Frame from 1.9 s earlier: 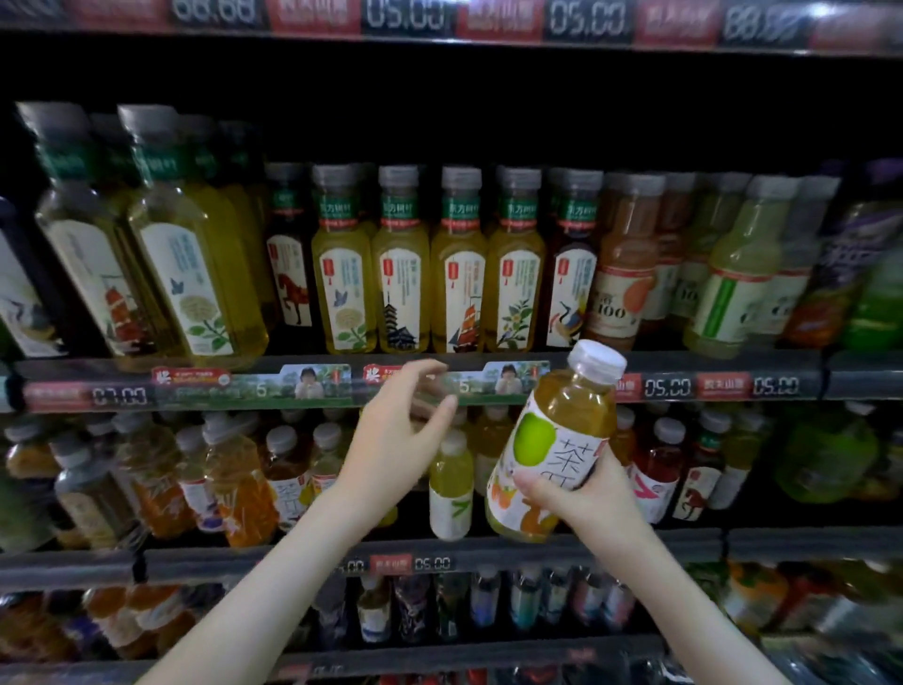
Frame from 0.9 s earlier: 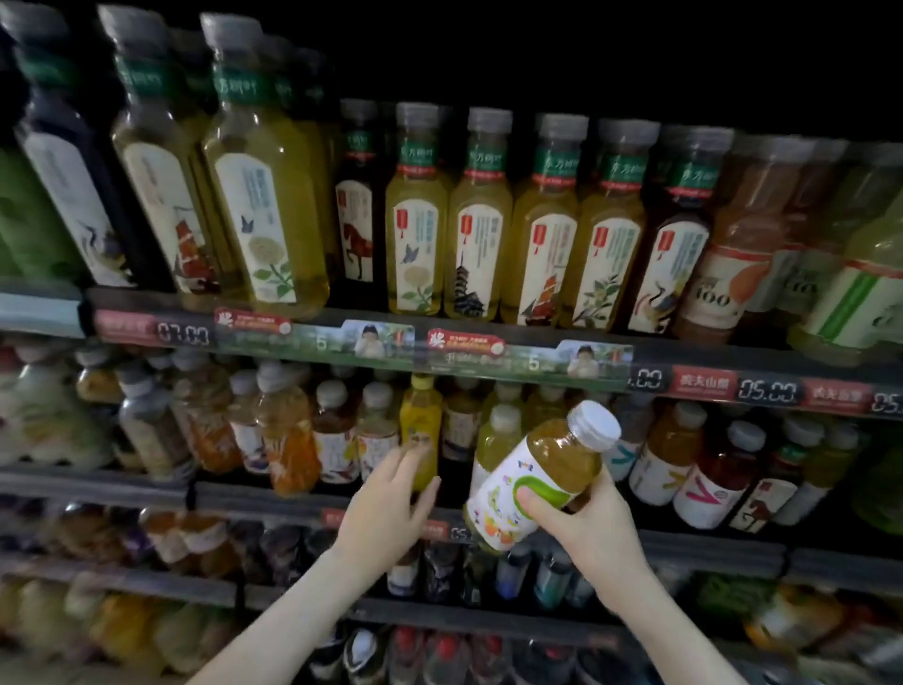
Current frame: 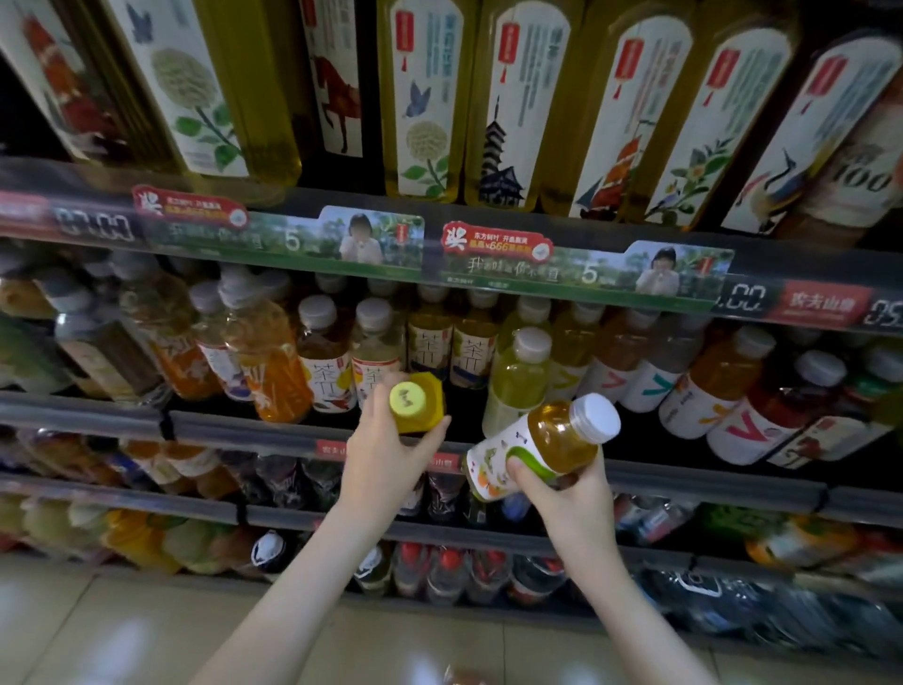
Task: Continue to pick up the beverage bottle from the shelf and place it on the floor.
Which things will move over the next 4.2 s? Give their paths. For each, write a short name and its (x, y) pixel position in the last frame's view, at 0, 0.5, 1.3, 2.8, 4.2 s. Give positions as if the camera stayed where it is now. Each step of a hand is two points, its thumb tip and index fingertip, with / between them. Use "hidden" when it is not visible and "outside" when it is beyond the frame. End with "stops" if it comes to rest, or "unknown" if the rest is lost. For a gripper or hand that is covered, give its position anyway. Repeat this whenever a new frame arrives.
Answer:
tea bottle with green citrus label: (536, 448) (465, 434) (424, 373) (422, 380) (563, 415)
bright yellow bottle with yellow cap: (416, 403) (306, 452) (253, 455) (295, 458) outside
left hand: (449, 417)/(412, 375) (348, 438)/(288, 397) (317, 436)/(276, 410) (352, 419)/(308, 388) outside
right hand: (509, 469)/(545, 430) (439, 443)/(486, 408) (403, 385)/(453, 368) (422, 342)/(420, 303) outside

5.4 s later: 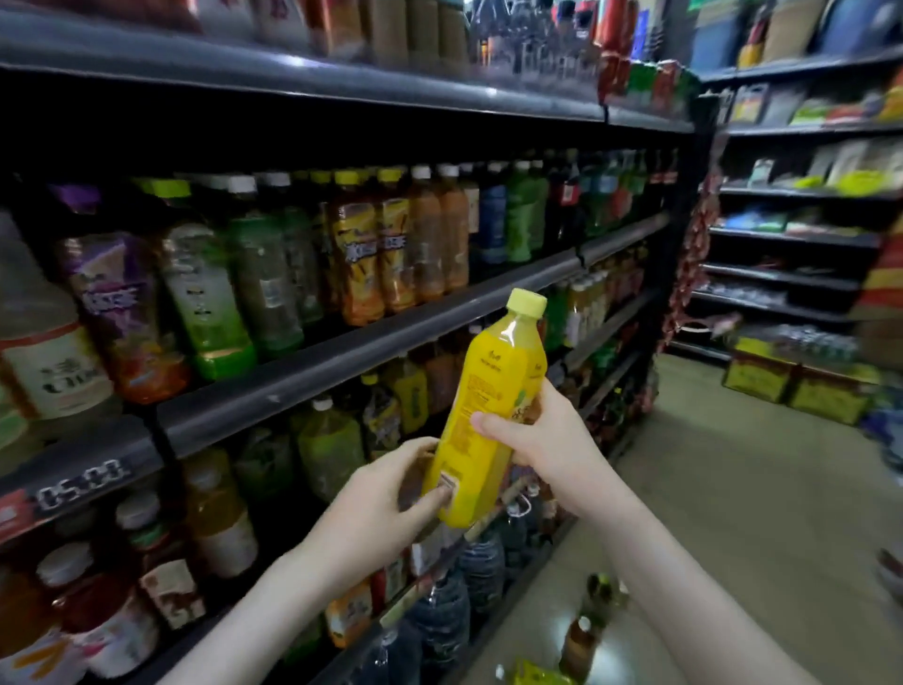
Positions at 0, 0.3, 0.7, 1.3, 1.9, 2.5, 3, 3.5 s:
bright yellow bottle with yellow cap: (487, 410) (614, 374) (634, 287) (529, 250) (533, 292) (478, 377) (358, 478) (330, 486)
yellow vitamin water bottle with white label: (219, 516) (219, 516) (219, 516) (219, 516) (219, 516) (219, 516) (224, 513) (240, 537)
left hand: (458, 484)/(462, 445) (574, 416)/(560, 387) (509, 333)/(487, 304) (380, 267)/(359, 210) (546, 325)/(520, 289) (410, 440)/(384, 428) (232, 514)/(201, 467) (257, 533)/(234, 504)
right hand: (469, 415)/(484, 381) (600, 382)/(605, 352) (620, 300)/(632, 278) (521, 256)/(524, 238) (530, 298)/(526, 282) (475, 387)/(469, 361) (348, 499)/(351, 455) (314, 512)/(332, 471)

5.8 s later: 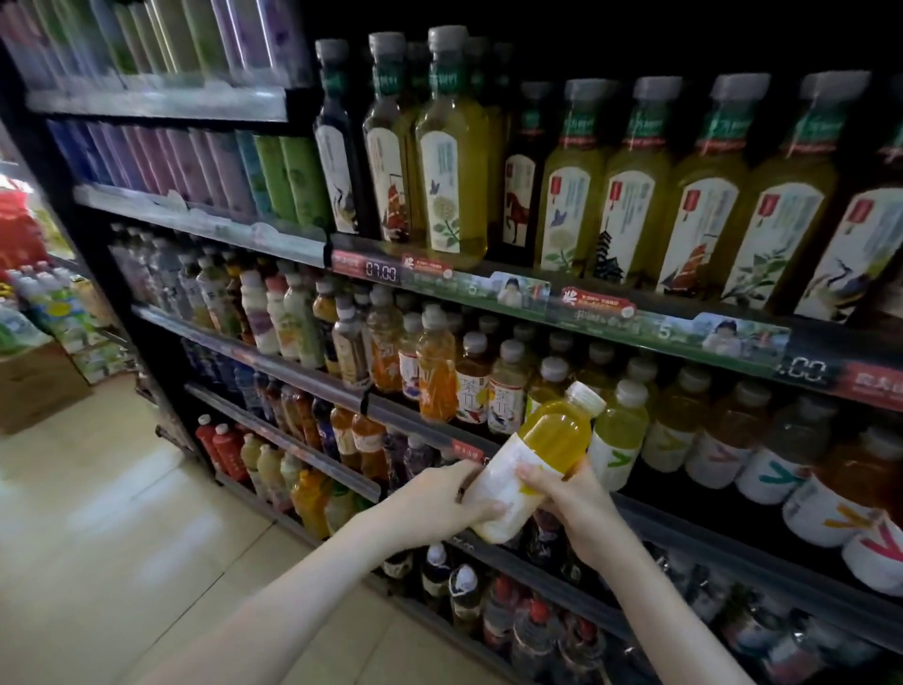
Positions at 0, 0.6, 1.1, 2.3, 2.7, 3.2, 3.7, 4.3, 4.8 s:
yellow vitamin water bottle with white label: (533, 463) (483, 414) (522, 441) (722, 470) (671, 446) (670, 444) (673, 451) stops
lime green vitamin water bottle with white label: (617, 436) (617, 436) (617, 436) (594, 439) (618, 433) stops
left hand: (506, 499)/(492, 471) (419, 368)/(423, 318) (483, 416)/(506, 375) (601, 439)/(577, 384) (625, 437)/(616, 383) (591, 432)/(597, 379) (456, 393)/(475, 367) (449, 409)/(472, 376) (457, 403)/(481, 358)
right hand: (514, 474)/(526, 445) (446, 415)/(480, 381) (480, 436)/(525, 410) (679, 478)/(728, 448) (641, 449)/(663, 428) (619, 467)/(664, 445) (528, 401)/(548, 353) (544, 412)/(563, 363) (541, 405)/(549, 351)

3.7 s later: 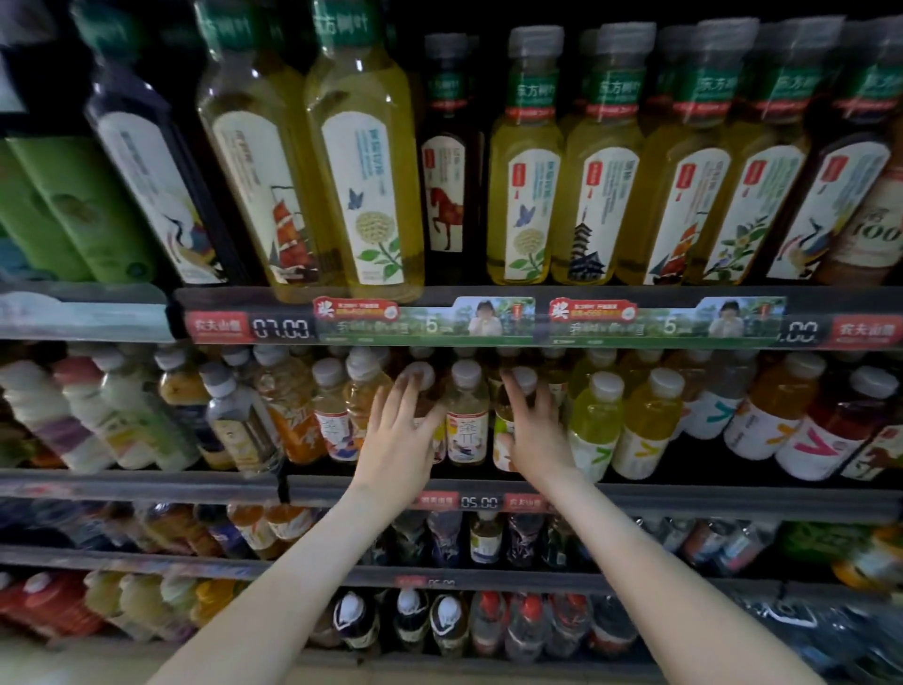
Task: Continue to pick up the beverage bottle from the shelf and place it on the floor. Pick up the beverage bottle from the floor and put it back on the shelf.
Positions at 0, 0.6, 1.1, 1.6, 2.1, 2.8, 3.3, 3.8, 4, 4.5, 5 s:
orange sports drink bottle: (365, 400) (365, 400) (365, 400) (373, 414) (399, 441) (392, 464) (381, 473) (411, 550) (431, 600) outside outside
orange sports drink bottle: (289, 405) (289, 405) (289, 405) (289, 405) (289, 405) (282, 391) (290, 409) (265, 496) (302, 580) outside outside
left hand: (420, 446)/(434, 408) (413, 466)/(428, 417) (423, 456)/(433, 393) (378, 430)/(374, 371) (352, 468)/(367, 430) (308, 412)/(286, 369) (313, 428)/(268, 385) (294, 507)/(249, 474) (332, 596)/(281, 556) outside outside
right hand: (501, 425)/(508, 365) (519, 430)/(524, 370) (511, 422)/(503, 360) (435, 440)/(433, 377) (367, 471)/(392, 410) (365, 493)/(391, 428) (354, 504)/(382, 437) (388, 577)/(411, 517) (409, 630)/(427, 572) outside/(432, 674) outside

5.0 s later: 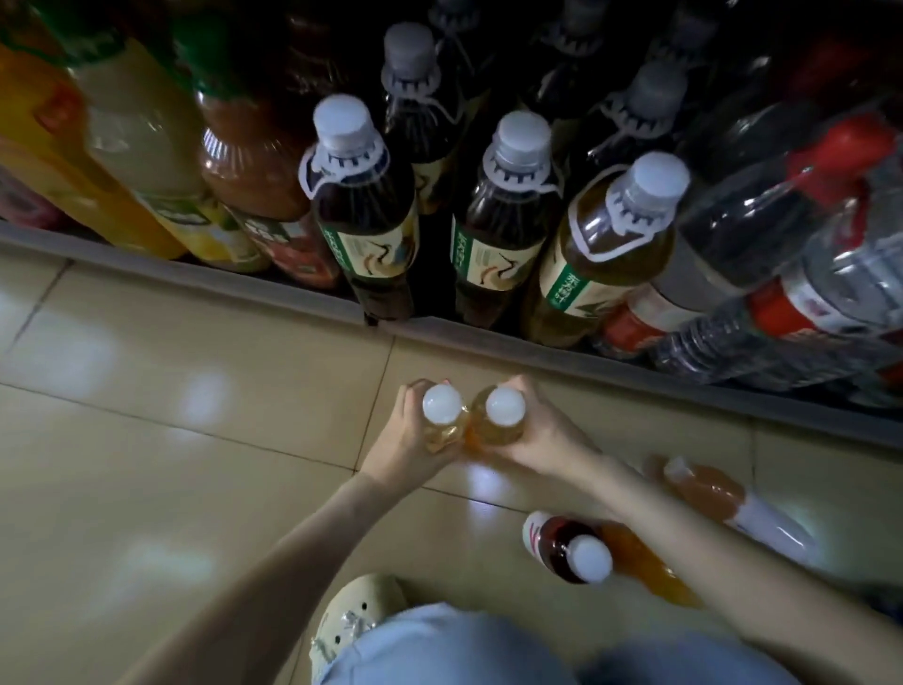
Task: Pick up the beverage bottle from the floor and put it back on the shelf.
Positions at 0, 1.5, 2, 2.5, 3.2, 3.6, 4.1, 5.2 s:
orange sports drink bottle: (495, 419) hidden hidden (633, 509) (525, 440) (631, 398) hidden outside
orange sports drink bottle: (444, 419) hidden hidden (446, 452) stops
tea bottle with green grape label: hidden hidden hidden outside (603, 452) (620, 467) stops

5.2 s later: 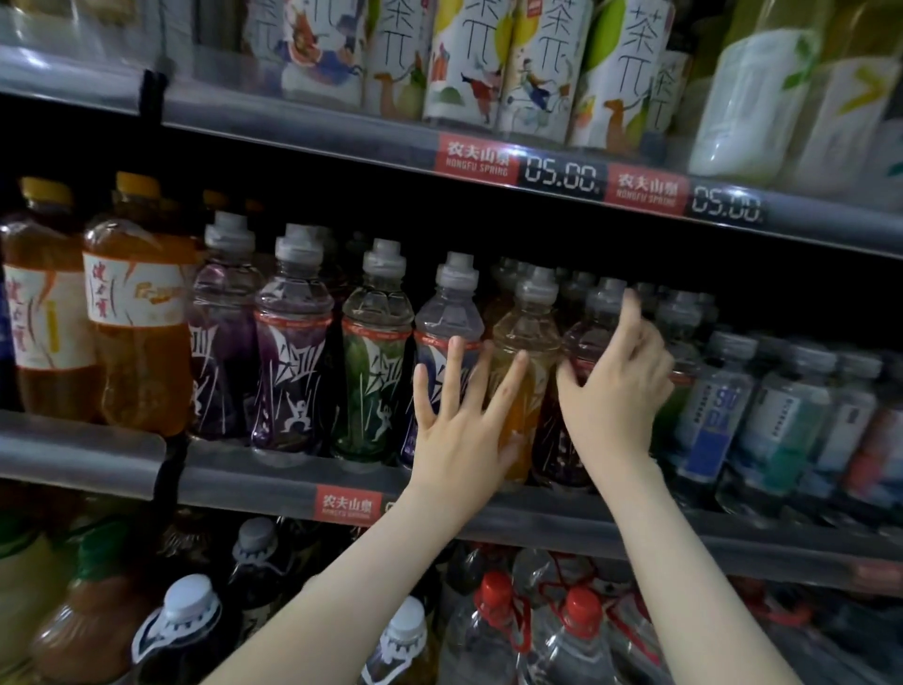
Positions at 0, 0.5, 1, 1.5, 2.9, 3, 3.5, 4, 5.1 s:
orange sports drink bottle: outside outside outside outside (695, 373) (650, 374) (577, 385) (569, 406) (569, 406)
purple sports drink bottle: (586, 384) (634, 422) outside outside hidden hidden hidden outside outside
left hand: (508, 440)/(507, 352) (451, 559)/(467, 474) outside outside (526, 394)/(510, 321) (536, 411)/(525, 332) (524, 431)/(530, 360) outside outside/(233, 654)
right hand: (565, 359)/(631, 296) (578, 425)/(672, 380) outside outside (605, 401)/(635, 391) (582, 403)/(622, 386) (542, 410)/(592, 388) outside (204, 628)/(235, 574)

